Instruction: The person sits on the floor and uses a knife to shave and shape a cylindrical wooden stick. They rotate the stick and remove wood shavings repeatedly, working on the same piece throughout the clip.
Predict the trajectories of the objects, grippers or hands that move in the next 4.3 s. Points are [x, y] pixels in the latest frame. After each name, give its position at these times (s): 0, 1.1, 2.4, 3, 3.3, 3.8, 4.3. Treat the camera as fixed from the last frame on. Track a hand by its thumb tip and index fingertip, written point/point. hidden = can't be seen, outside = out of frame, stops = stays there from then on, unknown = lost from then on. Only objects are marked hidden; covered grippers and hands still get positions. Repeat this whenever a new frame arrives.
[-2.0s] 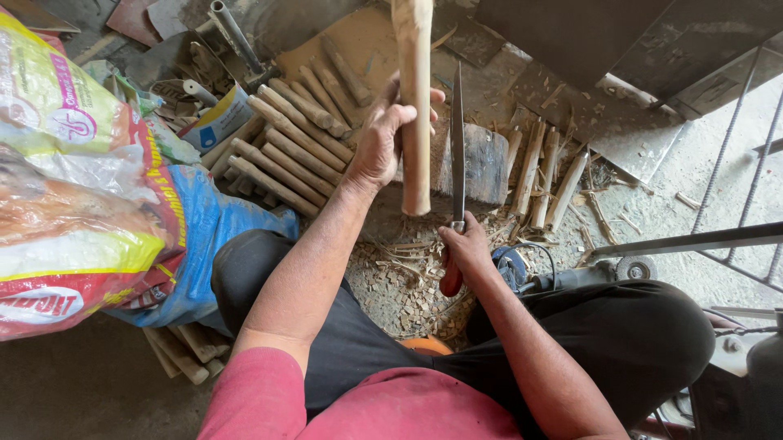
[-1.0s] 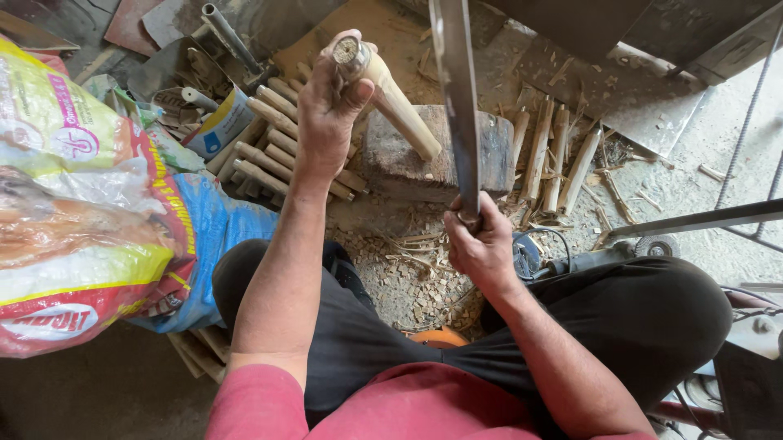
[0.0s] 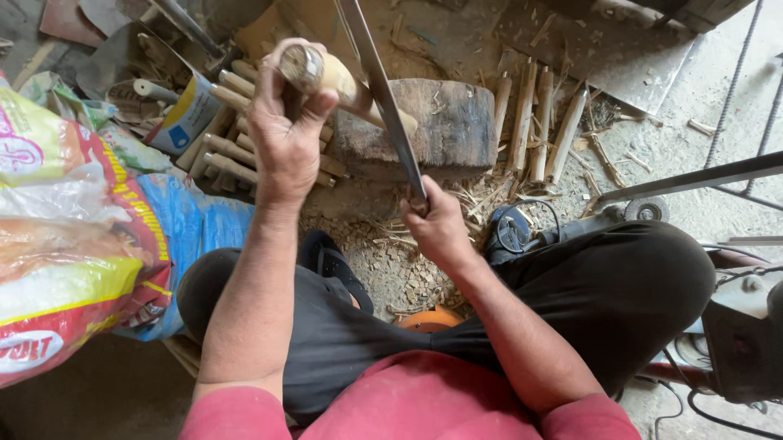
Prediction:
wooden stick with metal ferrule: [351, 94] [342, 94] [372, 107] [357, 95] [333, 65] [334, 95] [349, 102]
long knife with red handle: [389, 110] [393, 118] [405, 115] [446, 124] [447, 111] [429, 116] [473, 119]
left hand: [329, 95]/[308, 50] [337, 111]/[315, 68] [315, 97]/[354, 101] [353, 93]/[347, 69] [346, 85]/[320, 38] [324, 105]/[287, 47] [339, 103]/[302, 63]
right hand: [405, 197]/[411, 201] [410, 210]/[416, 209] [422, 197]/[427, 199] [439, 217]/[446, 223] [433, 217]/[443, 219] [410, 217]/[422, 224] [421, 214]/[427, 219]

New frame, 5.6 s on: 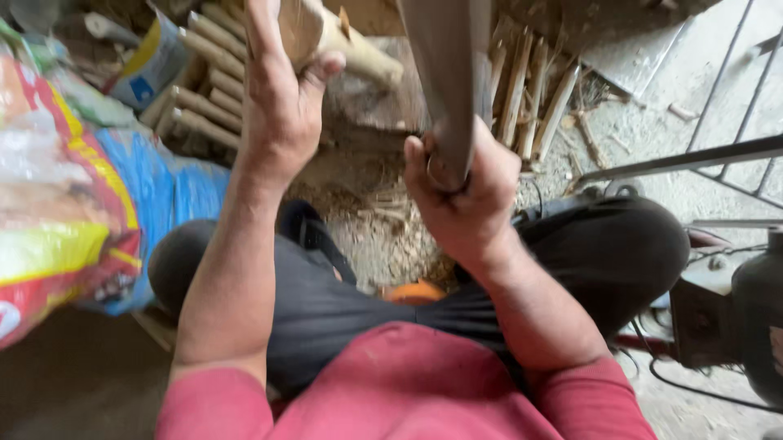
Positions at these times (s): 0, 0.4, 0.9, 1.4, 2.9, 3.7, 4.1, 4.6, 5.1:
wooden stick with metal ferrule: [346, 46] [332, 24] [335, 39] [346, 44] [335, 18] [356, 40] [347, 45] [343, 26] [350, 47]
long knife with red handle: [449, 79] [387, 62] [398, 78] [388, 71] [403, 85] [397, 67] [385, 81] [401, 92] [393, 81]
left hand: [336, 69]/outside [338, 24]/outside [343, 49]/outside [354, 33]/outside [324, 28]/outside [350, 49]/outside [340, 56]/[288, 2] [341, 55]/outside [349, 65]/[290, 8]
right hand: [405, 152]/[421, 159] [392, 150]/[393, 134] [394, 153]/[392, 137] [398, 141]/[399, 121] [398, 167]/[407, 154] [405, 170]/[417, 168] [396, 168]/[403, 166] [396, 180]/[390, 155] [405, 169]/[414, 170]

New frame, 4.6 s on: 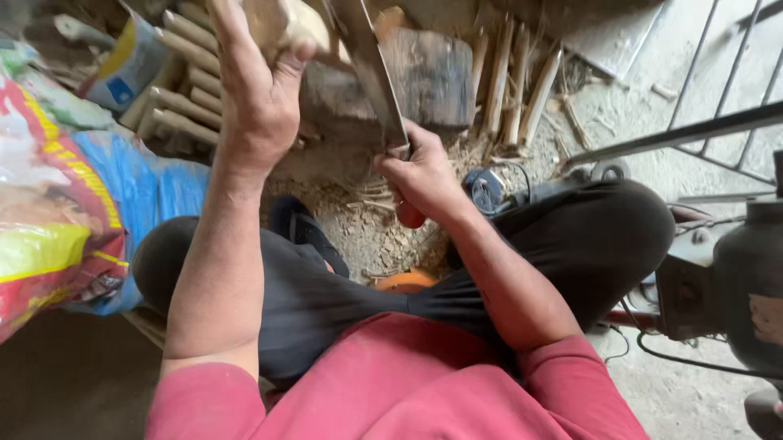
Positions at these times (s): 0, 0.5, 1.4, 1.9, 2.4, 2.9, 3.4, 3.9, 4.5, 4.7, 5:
wooden stick with metal ferrule: [312, 34] [322, 54] [338, 46] [341, 56] [339, 51] [322, 50] [327, 49] [317, 47] [316, 40] [307, 46] [315, 48]
long knife with red handle: [379, 95] [369, 85] [382, 79] [406, 74] [392, 86] [378, 73] [422, 71] [355, 75] [377, 89] [380, 90] [377, 101]
left hand: [314, 63]/outside [323, 72]/[258, 18] [332, 70]/[262, 6] [343, 77]/[287, 23] [324, 52]/outside [306, 53]/[255, 1] [305, 54]/[249, 2] [300, 51]/outside [295, 52]/outside [292, 73]/[214, 15] [291, 65]/[220, 10]
right hand: [380, 182]/[373, 158] [387, 171]/[396, 171] [396, 143]/[399, 135] [404, 146]/[417, 156] [384, 162]/[391, 153] [391, 153]/[407, 163] [401, 158]/[409, 167] [392, 159]/[392, 155] [383, 175]/[383, 170] [388, 152]/[405, 166] [384, 169]/[383, 160]

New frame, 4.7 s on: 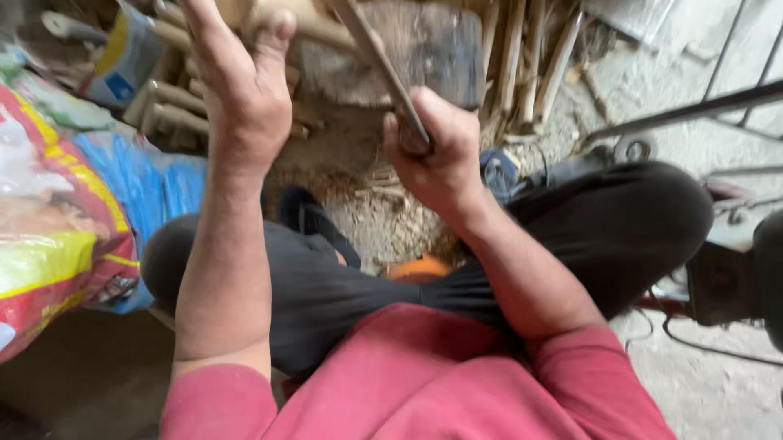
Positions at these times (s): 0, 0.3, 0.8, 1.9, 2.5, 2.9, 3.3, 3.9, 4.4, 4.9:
wooden stick with metal ferrule: [297, 18] [306, 20] [298, 19] [333, 36] [351, 140] [343, 88] [320, 22] [323, 70] [308, 50] [318, 37]
long knife with red handle: [379, 64] [380, 76] [373, 73] [442, 44] [396, 87] [440, 70] [428, 29] [370, 35] [343, 42] [586, 42]
left hand: [284, 49]/outside [282, 40]/outside [276, 24]/outside [313, 56]/outside [346, 96]/[376, 114] [341, 79]/[350, 66] [344, 45]/outside [295, 65]/outside [307, 61]/outside [317, 46]/outside
right hand: [391, 132]/[409, 146] [389, 149]/[388, 140] [394, 132]/[393, 133] [422, 142]/[435, 147] [385, 158]/[385, 143] [420, 150]/[426, 144] [412, 165]/[425, 167] [388, 173]/[400, 171] [378, 171]/[393, 173] [422, 173]/[432, 178]

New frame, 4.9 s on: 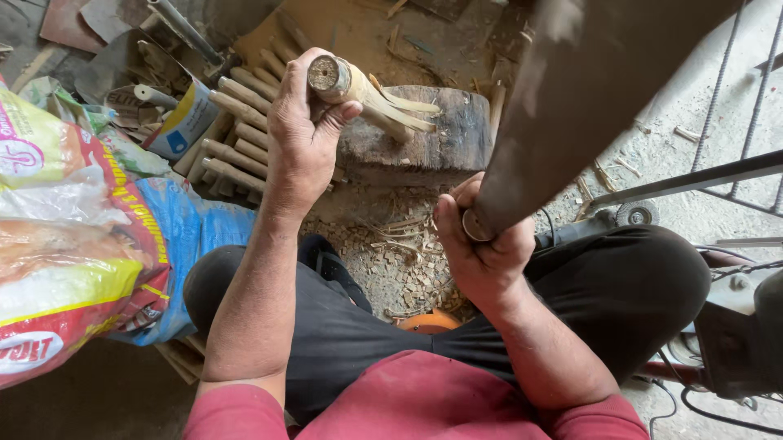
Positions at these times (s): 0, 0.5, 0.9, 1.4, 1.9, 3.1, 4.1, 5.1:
long knife with red handle: [563, 104] [482, 108] [438, 109] [453, 116] [484, 120] [426, 120] [413, 99] [400, 127]
left hand: [362, 107]/[335, 63] [363, 104]/[333, 67] [359, 98]/[327, 63] [368, 106]/[342, 74] [375, 103]/[343, 68] [364, 112]/[336, 85] [354, 94]/[323, 56] [350, 98]/[319, 71]
right hand: [440, 202]/[448, 206] [437, 196]/[449, 204] [432, 200]/[437, 200] [435, 200]/[443, 206] [441, 197]/[450, 202] [422, 191]/[436, 197] [423, 184]/[430, 187] [416, 194]/[427, 201]

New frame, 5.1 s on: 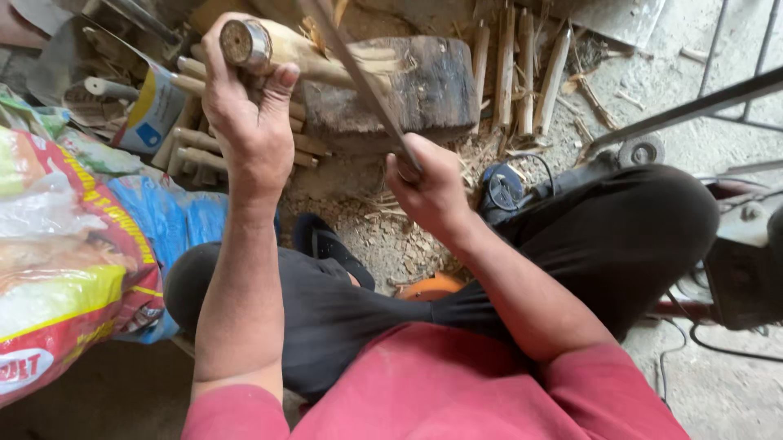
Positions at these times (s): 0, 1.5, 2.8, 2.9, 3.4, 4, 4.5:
wooden stick with metal ferrule: [306, 61] [313, 28] [294, 54] [305, 73] [316, 69] [296, 69] [310, 70]
long knife with red handle: [363, 88] [335, 53] [382, 100] [407, 106] [353, 82] [352, 90] [386, 97]
left hand: [295, 61]/[251, 32] [296, 56]/[254, 20] [289, 66]/[248, 31] [285, 70]/[250, 35] [297, 87]/[260, 42] [276, 80]/[237, 36] [302, 86]/[262, 54]
right hand: [391, 163]/[403, 169] [394, 149]/[401, 150] [396, 173]/[400, 170] [401, 168]/[409, 163] [392, 167]/[397, 170] [387, 173]/[397, 178] [398, 171]/[396, 161]

